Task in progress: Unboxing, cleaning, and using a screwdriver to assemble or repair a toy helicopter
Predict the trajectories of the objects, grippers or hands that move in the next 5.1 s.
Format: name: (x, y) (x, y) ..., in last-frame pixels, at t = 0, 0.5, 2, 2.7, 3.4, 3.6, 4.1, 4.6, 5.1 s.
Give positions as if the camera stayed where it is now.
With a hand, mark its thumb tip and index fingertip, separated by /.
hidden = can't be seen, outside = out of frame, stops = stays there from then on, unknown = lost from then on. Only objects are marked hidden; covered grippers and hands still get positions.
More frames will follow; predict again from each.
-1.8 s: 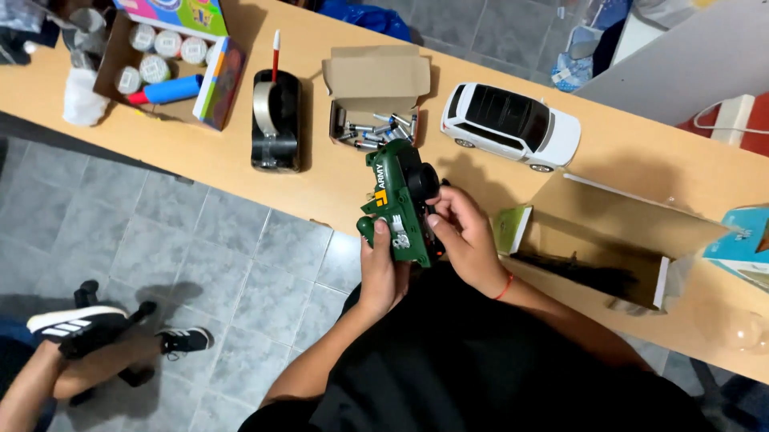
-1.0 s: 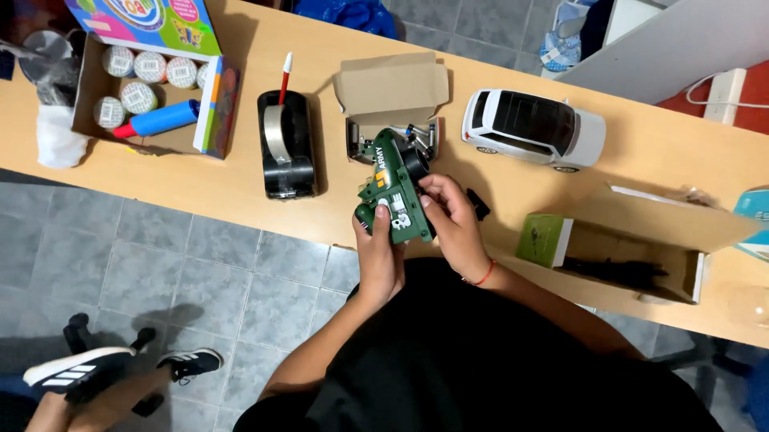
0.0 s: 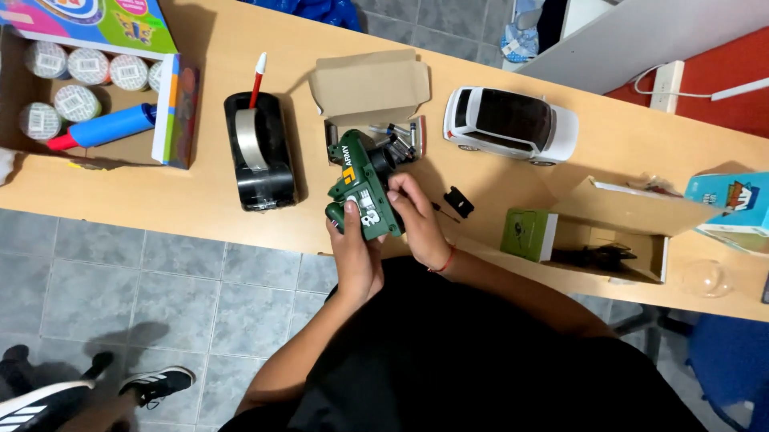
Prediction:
green army toy helicopter: (364, 186) (351, 189) (389, 226) (407, 234) (382, 212) (381, 209) (360, 210) (328, 222) (347, 231)
yellow and black screwdriver: (442, 211) (442, 211) (507, 240) (502, 196) (445, 229) (434, 216) (448, 197) (431, 178) (422, 232)
black plastic ring: (381, 161) (363, 163) (408, 203) (427, 219) (402, 185) (403, 183) (387, 181) (401, 196) (401, 196)
AA battery: hidden hidden (407, 255) (422, 266) (414, 232) (412, 223) (407, 202) (401, 154) hidden
AA battery with red end: hidden hidden (401, 267) (419, 275) hidden hidden hidden (330, 254) (347, 267)
left hand: (348, 197)/(345, 198) (338, 204)/(329, 205) (357, 237)/(388, 228) (370, 232)/(401, 228) (372, 230)/(345, 224) (373, 234)/(344, 229) (348, 230)/(331, 229) (302, 234)/(337, 224) (318, 243)/(358, 225)
right hand: (397, 185)/(393, 184) (380, 190)/(373, 178) (505, 243)/(471, 238) (520, 183)/(482, 205) (414, 215)/(415, 214) (409, 207)/(402, 197) (418, 188)/(409, 185) (405, 165)/(401, 158) (409, 219)/(401, 202)

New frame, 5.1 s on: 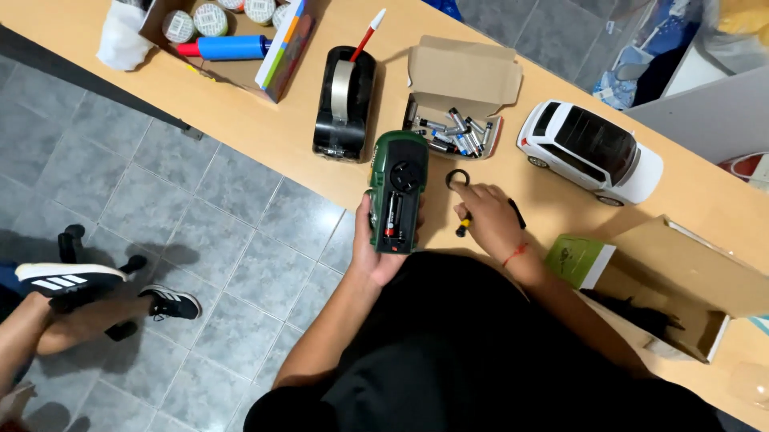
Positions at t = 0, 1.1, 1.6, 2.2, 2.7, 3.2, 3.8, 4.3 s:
green army toy helicopter: (398, 192) (422, 187) (410, 134) (396, 127) (404, 167) (416, 188) stops
yellow and black screwdriver: (465, 222) (478, 302) (471, 234) (533, 192) (525, 223) (519, 254) (504, 280) (512, 294)
AA battery with red end: (392, 215) (424, 215) (423, 156) (428, 133) (432, 114) stops
AA battery: hidden hidden hidden (401, 149) (407, 192) hidden hidden hidden
left hand: (369, 193)/(409, 190) (396, 193)/(415, 197) (396, 143)/(407, 149) (373, 142)/(396, 140) (374, 183)/(408, 179) (390, 198)/(410, 184) (384, 186)/(412, 184) (379, 188)/(416, 184)
right hand: (456, 205)/(454, 187) (451, 279)/(449, 283) (451, 215)/(443, 216) (522, 177)/(509, 180) (503, 200)/(484, 215) (486, 240)/(479, 264) (486, 264)/(466, 268) (493, 284)/(475, 275)

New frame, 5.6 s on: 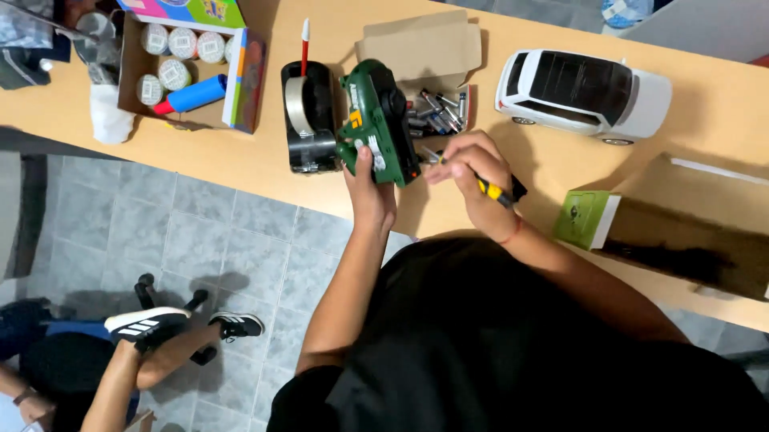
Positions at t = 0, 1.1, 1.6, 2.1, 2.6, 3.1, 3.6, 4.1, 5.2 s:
green army toy helicopter: (377, 122) (364, 192) (359, 195) (383, 197) (372, 206) (368, 242) (354, 238) (368, 244) (420, 259)
yellow and black screwdriver: (477, 181) (434, 188) (412, 110) (451, 168) (414, 179) (444, 229) (414, 229) (430, 255) (481, 202)
black plastic ring: (433, 163) (433, 163) (392, 101) (401, 207) (358, 202) (351, 225) (343, 253) (342, 277) (427, 267)
left hand: (363, 141)/(354, 131) (345, 203)/(349, 194) (332, 209)/(368, 193) (360, 209)/(363, 194) (362, 225)/(347, 197) (379, 289)/(318, 261) (333, 267)/(323, 229) (342, 261)/(362, 218) (419, 300)/(370, 250)
right hand: (458, 160)/(444, 173) (438, 177)/(437, 165) (422, 114)/(416, 102) (442, 168)/(428, 153) (402, 196)/(400, 165) (416, 250)/(413, 199) (388, 253)/(405, 236) (387, 269)/(381, 213) (484, 223)/(445, 196)

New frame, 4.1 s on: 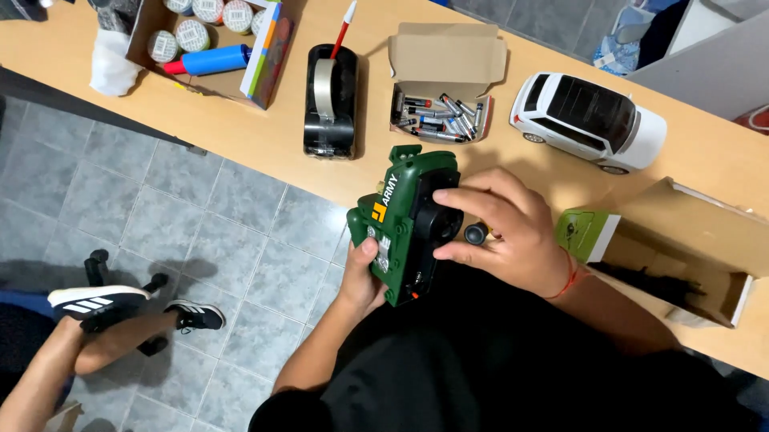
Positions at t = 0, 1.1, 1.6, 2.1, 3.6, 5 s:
green army toy helicopter: (402, 223) (465, 237) (475, 226) (488, 221) (463, 240) (465, 232)
yellow and black screwdriver: (479, 233) (540, 186) (562, 169) (572, 166) (546, 251) (603, 247)
black plastic ring: (442, 221) (523, 228) (556, 216) (568, 209) (501, 239) (565, 238)
left hand: (378, 235)/(396, 198) (456, 279)/(407, 227) (447, 272)/(412, 221) (459, 256)/(427, 211) (435, 250)/(465, 232) (440, 243)/(446, 219)
right hand: (431, 245)/(437, 186) (548, 202)/(498, 180) (574, 180)/(508, 176) (581, 171)/(528, 172) (504, 270)/(534, 205) (570, 233)/(551, 208)

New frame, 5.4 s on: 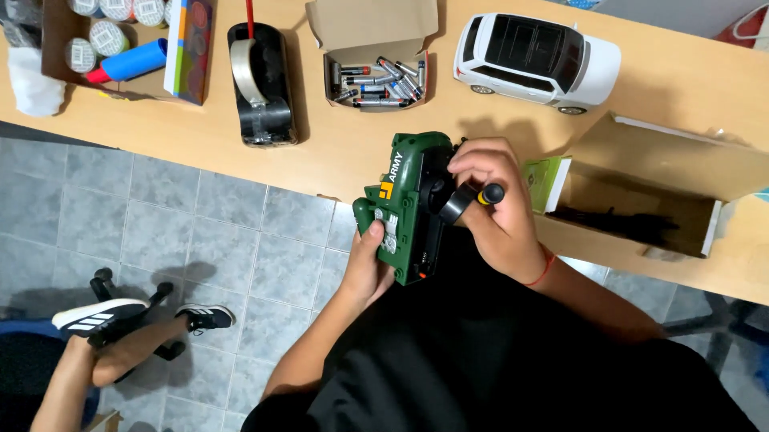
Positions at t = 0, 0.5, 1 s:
green army toy helicopter: (408, 206) (400, 208) (417, 222)
yellow and black screwdriver: (485, 196) (469, 198) (499, 213)
black plastic ring: (457, 204) (447, 200) (477, 212)
left hand: (379, 218)/(391, 205) (380, 218)/(385, 205) (409, 233)/(388, 203)
right hand: (455, 191)/(451, 160) (432, 222)/(454, 177) (461, 231)/(480, 187)

